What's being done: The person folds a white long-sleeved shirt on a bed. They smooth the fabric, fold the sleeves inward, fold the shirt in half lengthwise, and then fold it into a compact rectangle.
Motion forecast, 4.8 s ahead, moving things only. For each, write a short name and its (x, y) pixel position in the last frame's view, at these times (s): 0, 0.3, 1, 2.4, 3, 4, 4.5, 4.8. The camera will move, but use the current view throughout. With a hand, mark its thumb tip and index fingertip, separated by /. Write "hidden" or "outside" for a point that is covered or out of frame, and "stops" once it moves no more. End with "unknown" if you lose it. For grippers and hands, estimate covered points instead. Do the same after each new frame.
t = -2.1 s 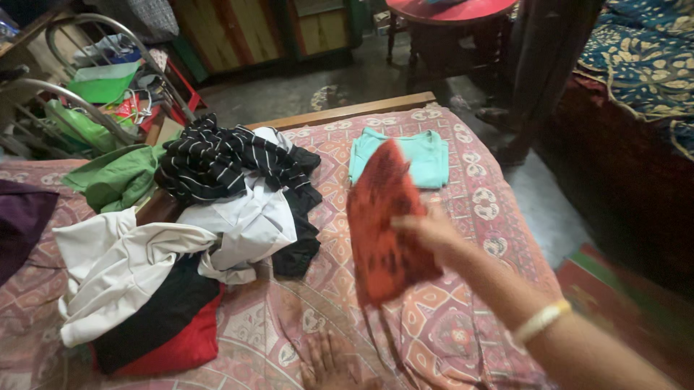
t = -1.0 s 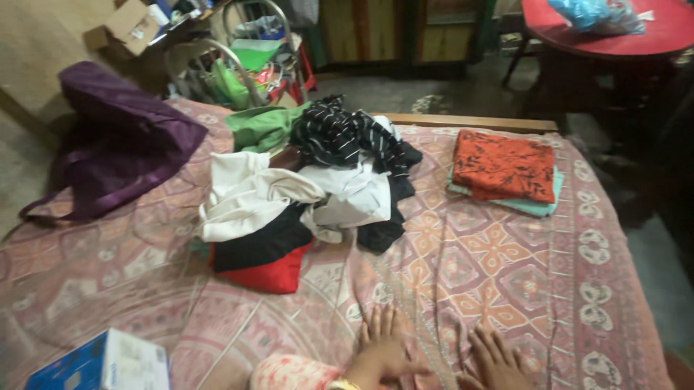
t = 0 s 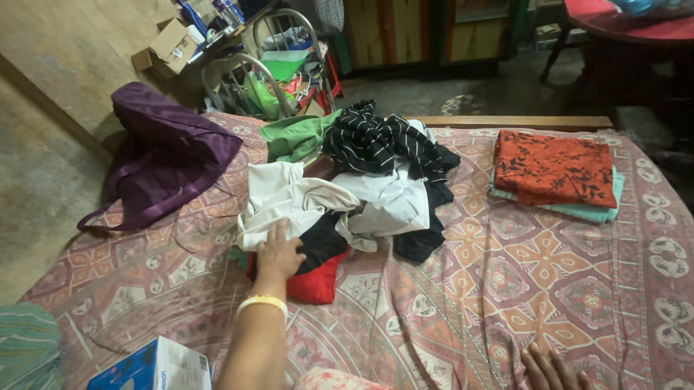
white long-sleeved shirt: (286, 202) (280, 205) outside outside outside (548, 328) (543, 357) (537, 358)
left hand: (302, 256)/(297, 242) (299, 237)/(289, 225) outside/(588, 336) outside outside (388, 290)/(387, 256) outside/(493, 344) outside/(498, 353)
right hand: (520, 369)/(522, 341) (518, 373)/(517, 345) outside/(545, 361) outside outside outside outside/(552, 368) outside/(538, 373)

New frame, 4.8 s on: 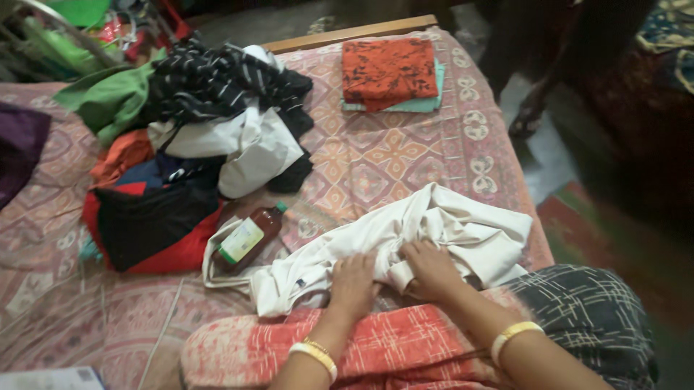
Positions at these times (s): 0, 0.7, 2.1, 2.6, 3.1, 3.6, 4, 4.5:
white long-sleeved shirt: (396, 241) (386, 246) (408, 210) (399, 216) (402, 227) (416, 208) (423, 209) (410, 210)
left hand: (381, 288)/(374, 251) (361, 271)/(361, 251) (312, 272)/(323, 255) (321, 283)/(319, 257) (304, 311)/(305, 290) (374, 266)/(370, 227) (342, 217)/(317, 192) (305, 166)/(297, 164)
right hand: (401, 282)/(403, 254) (411, 270)/(402, 225) (438, 232)/(449, 216) (447, 213)/(448, 217) (486, 215)/(497, 212) (406, 242)/(413, 211) (411, 241)/(419, 209) (413, 244)/(419, 212)

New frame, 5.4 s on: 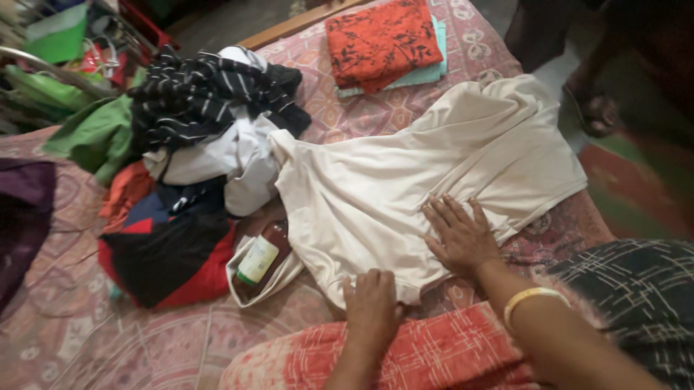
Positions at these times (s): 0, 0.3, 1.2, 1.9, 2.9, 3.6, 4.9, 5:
white long-sleeved shirt: (407, 190) (404, 197) (408, 203) (430, 204) (434, 198) (434, 204) (445, 201) (444, 200)
brown bottle with green cap: (261, 258) (261, 258) (261, 258) (261, 258) (261, 258) (265, 238) (272, 239) (257, 250)
left hand: (401, 306)/(390, 277) (394, 317)/(378, 305) (366, 325)/(364, 308) (361, 326)/(352, 310) (313, 288)/(300, 270) (298, 268)/(274, 243) (273, 269)/(250, 229) (261, 283)/(231, 243)
right hand: (427, 240)/(427, 207) (452, 214)/(460, 182) (577, 172)/(594, 163) (586, 186)/(608, 177) (425, 248)/(424, 218) (428, 257)/(428, 224) stops

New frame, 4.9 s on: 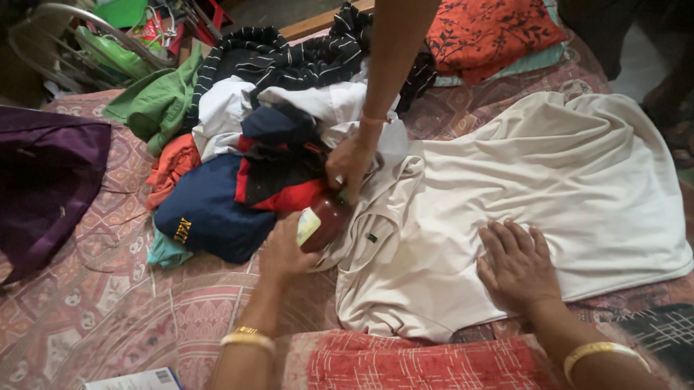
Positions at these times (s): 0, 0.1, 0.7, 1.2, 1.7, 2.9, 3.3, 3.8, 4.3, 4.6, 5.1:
brown bottle with green cap: (319, 223) (304, 233) (209, 307) (236, 316) stops
red and black garment: (280, 175) (280, 175) (280, 175) (280, 175) (267, 173) (187, 98) (159, 127) (134, 151) (145, 161) (145, 161) hidden
white garment with dark trim: (342, 112) (342, 112) (342, 112) (342, 112) (342, 112) (284, 103) (169, 90) (244, 160) (228, 145) (228, 145) (106, 188)
black garment with white stripes: (314, 56) (314, 56) (314, 56) (314, 56) (314, 56) (314, 56) (314, 56) (314, 56) (287, 52) (277, 51) (115, 122)
left hand: (317, 252)/(299, 211) (306, 265)/(281, 223) (267, 272)/(242, 257) (332, 244)/(326, 236) (340, 192)/(308, 181) (218, 131)/(201, 122) (97, 120)/(81, 112) (195, 178)/(163, 169) (344, 135)/(351, 86) (301, 115)/(313, 101) (77, 147)/(74, 131)

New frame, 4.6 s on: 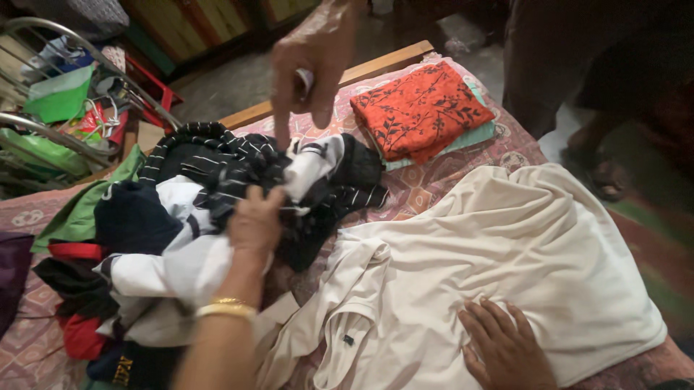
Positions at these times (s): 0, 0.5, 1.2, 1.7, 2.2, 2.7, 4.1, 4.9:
white long-sleeved shirt: (483, 276) (473, 279) (468, 277) (478, 283) (475, 283) (465, 291) (444, 287) (451, 284)
white garment with dark trim: (173, 276) (19, 335) (113, 365) stops
black garment with white stripes: (239, 179) (41, 251) (70, 295) stops
left hand: (265, 210)/(277, 194) outside (230, 281)/(185, 258) (326, 275)/(314, 270) (301, 232)/(300, 231) (352, 305)/(346, 297) (358, 335)/(329, 311) (354, 343)/(322, 321)
right hand: (466, 348)/(464, 309) (466, 350)/(462, 309) (465, 351)/(462, 312) (467, 356)/(464, 316) (465, 358)/(462, 315) (465, 356)/(461, 316) (455, 352)/(452, 309) (479, 291)/(480, 251)

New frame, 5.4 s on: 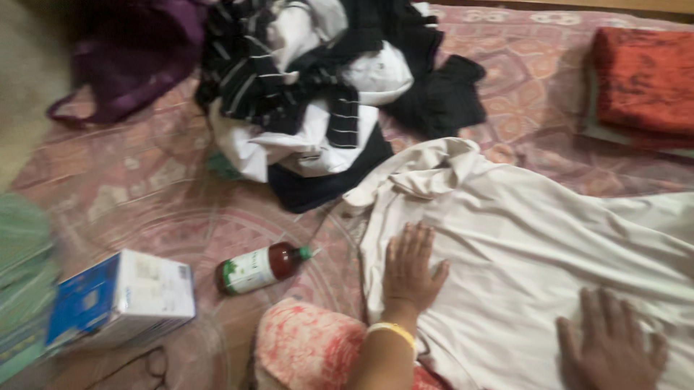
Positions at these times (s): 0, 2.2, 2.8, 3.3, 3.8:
white long-sleeved shirt: (531, 271) (540, 230) (511, 260) (528, 266) (528, 268)
brown bottle with green cap: (260, 268) outside hidden hidden hidden
right hand: (560, 326)/(588, 291) outside unknown

